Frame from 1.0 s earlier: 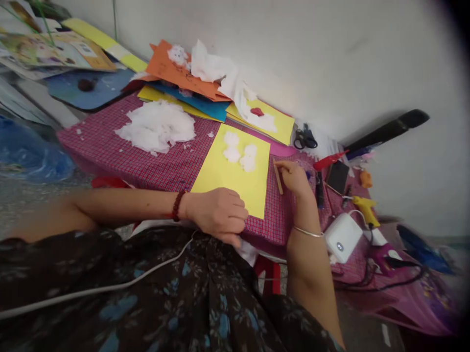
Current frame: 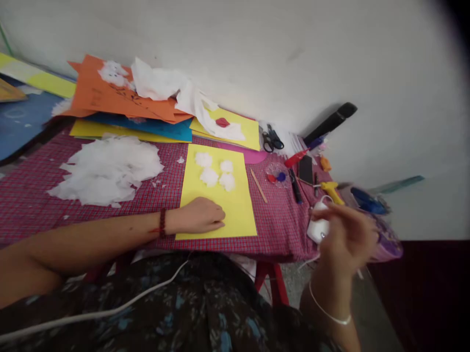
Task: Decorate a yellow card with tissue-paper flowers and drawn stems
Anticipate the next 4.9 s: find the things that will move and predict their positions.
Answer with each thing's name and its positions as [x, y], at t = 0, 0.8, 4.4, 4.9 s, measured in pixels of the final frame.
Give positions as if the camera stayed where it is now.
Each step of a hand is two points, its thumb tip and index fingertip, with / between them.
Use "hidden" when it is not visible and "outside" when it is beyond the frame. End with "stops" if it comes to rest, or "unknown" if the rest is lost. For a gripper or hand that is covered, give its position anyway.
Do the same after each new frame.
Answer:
thick black marker: [295, 186] [295, 186] [333, 195] [267, 161]
left hand: [224, 222]/[214, 221] [222, 220]/[219, 221] [217, 225]/[216, 222] [221, 206]/[209, 208]

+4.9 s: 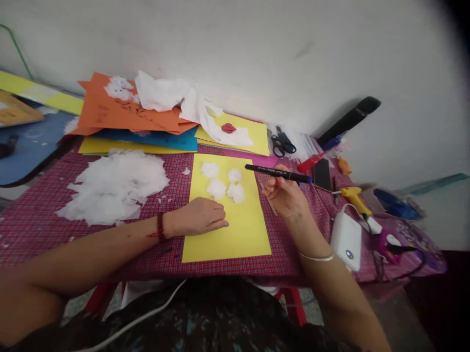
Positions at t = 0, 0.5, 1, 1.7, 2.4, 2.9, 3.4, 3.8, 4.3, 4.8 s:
wooden stick: [269, 199] [269, 199] [269, 199] [269, 199] [246, 196] [276, 197] [308, 199] [309, 206] stops
thick black marker: [278, 174] [267, 181] [270, 192] [192, 152] [216, 175] [233, 182] [250, 190] [264, 196] [276, 185] [272, 184]
black marker cap: [251, 167] [244, 183] [244, 204] hidden hidden hidden hidden [237, 204] [221, 209] [230, 227]
left hand: [228, 225]/[215, 225] [226, 220]/[217, 224] [225, 222]/[217, 223] [206, 174]/[205, 183] [216, 194]/[215, 201] unknown
right hand: [277, 178]/[276, 172] [279, 175]/[271, 176] [273, 184]/[269, 185] [327, 180]/[324, 170] [252, 210]/[256, 212] [292, 207]/[292, 210] [307, 204]/[308, 199] [250, 196]/[244, 192] [277, 176]/[275, 190] [266, 185]/[267, 180]

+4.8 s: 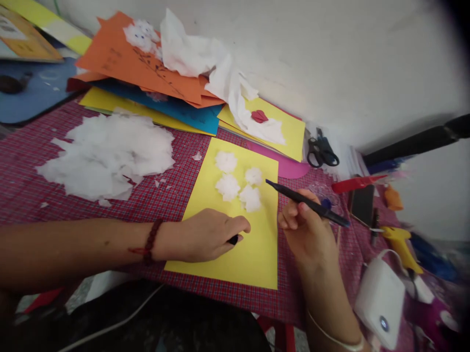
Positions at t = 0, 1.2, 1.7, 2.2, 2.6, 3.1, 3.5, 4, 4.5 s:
thick black marker: [308, 202] [386, 226] [380, 224] [374, 223] [379, 224] [312, 241] [293, 241] [291, 238] [298, 234]
black marker cap: [233, 240] [206, 256] [206, 253] [207, 250] [206, 247] [232, 225] [235, 226] [237, 224] [299, 183]
left hand: [234, 238]/[240, 235] [227, 250]/[214, 258] [228, 247]/[215, 253] [232, 248]/[217, 251] [234, 246]/[216, 246] [237, 235]/[225, 232] [237, 237]/[228, 233] [244, 242]/[244, 224] [234, 236]/[232, 232]
right hand: [299, 202]/[300, 195] [393, 213]/[371, 211] unknown

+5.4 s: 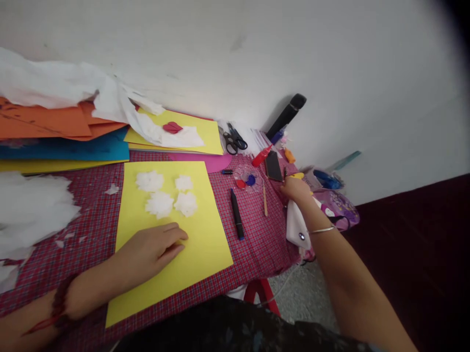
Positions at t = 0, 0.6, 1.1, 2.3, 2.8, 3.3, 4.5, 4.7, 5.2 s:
thin black and grey pen: [285, 176] [298, 175] [217, 217] [266, 185] [198, 176] [197, 181] [217, 171] [204, 180] [193, 183]
left hand: [181, 242]/[184, 246] [181, 244]/[182, 248] [186, 241]/[189, 237] [163, 284]/[129, 317] [174, 286]/[162, 283] [155, 268]/[166, 255] [146, 260]/[155, 268] [147, 264]/[154, 271] [149, 268]/[150, 279]
right hand: [283, 187]/[285, 185] [307, 180]/[300, 178] [242, 211]/[241, 205] [263, 173]/[259, 183] [185, 170]/[179, 179] [188, 177]/[187, 181] [206, 168]/[206, 170] [193, 177]/[195, 179] [185, 185]/[187, 183]

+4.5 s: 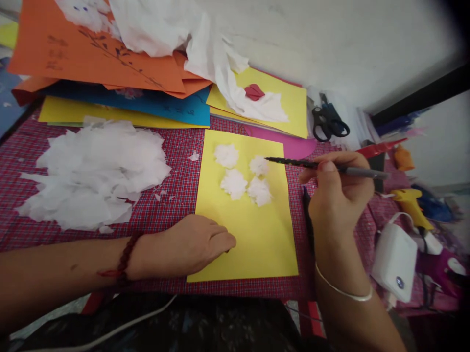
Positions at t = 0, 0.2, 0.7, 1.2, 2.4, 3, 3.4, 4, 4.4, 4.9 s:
thin black and grey pen: [325, 166] [298, 173] [279, 172] [283, 171] [273, 172] [291, 169] [287, 167] [286, 169] [289, 170] [292, 173]
left hand: [220, 238]/[225, 248] [217, 240]/[222, 248] [218, 244]/[219, 254] [219, 249]/[215, 257] [223, 248]/[215, 257] stops
right hand: [321, 161]/[319, 164] [293, 167]/[293, 170] [274, 172]/[273, 169] [281, 169]/[278, 167] [269, 172]/[267, 168] [293, 163]/[289, 165] [286, 166]/[282, 164] [284, 167]/[280, 165] [288, 166]/[284, 166] [289, 167]/[284, 169]

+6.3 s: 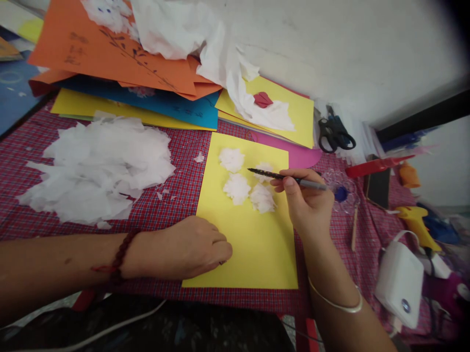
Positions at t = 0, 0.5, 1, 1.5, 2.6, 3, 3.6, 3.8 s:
thin black and grey pen: [289, 179] [290, 179] [288, 178] [289, 177] [310, 180] [296, 179] stops
right hand: [285, 177]/[282, 173] [285, 178]/[282, 175] [285, 177]/[282, 172] [288, 176]/[284, 173] [309, 171]/[301, 176] [295, 175]/[292, 174] stops

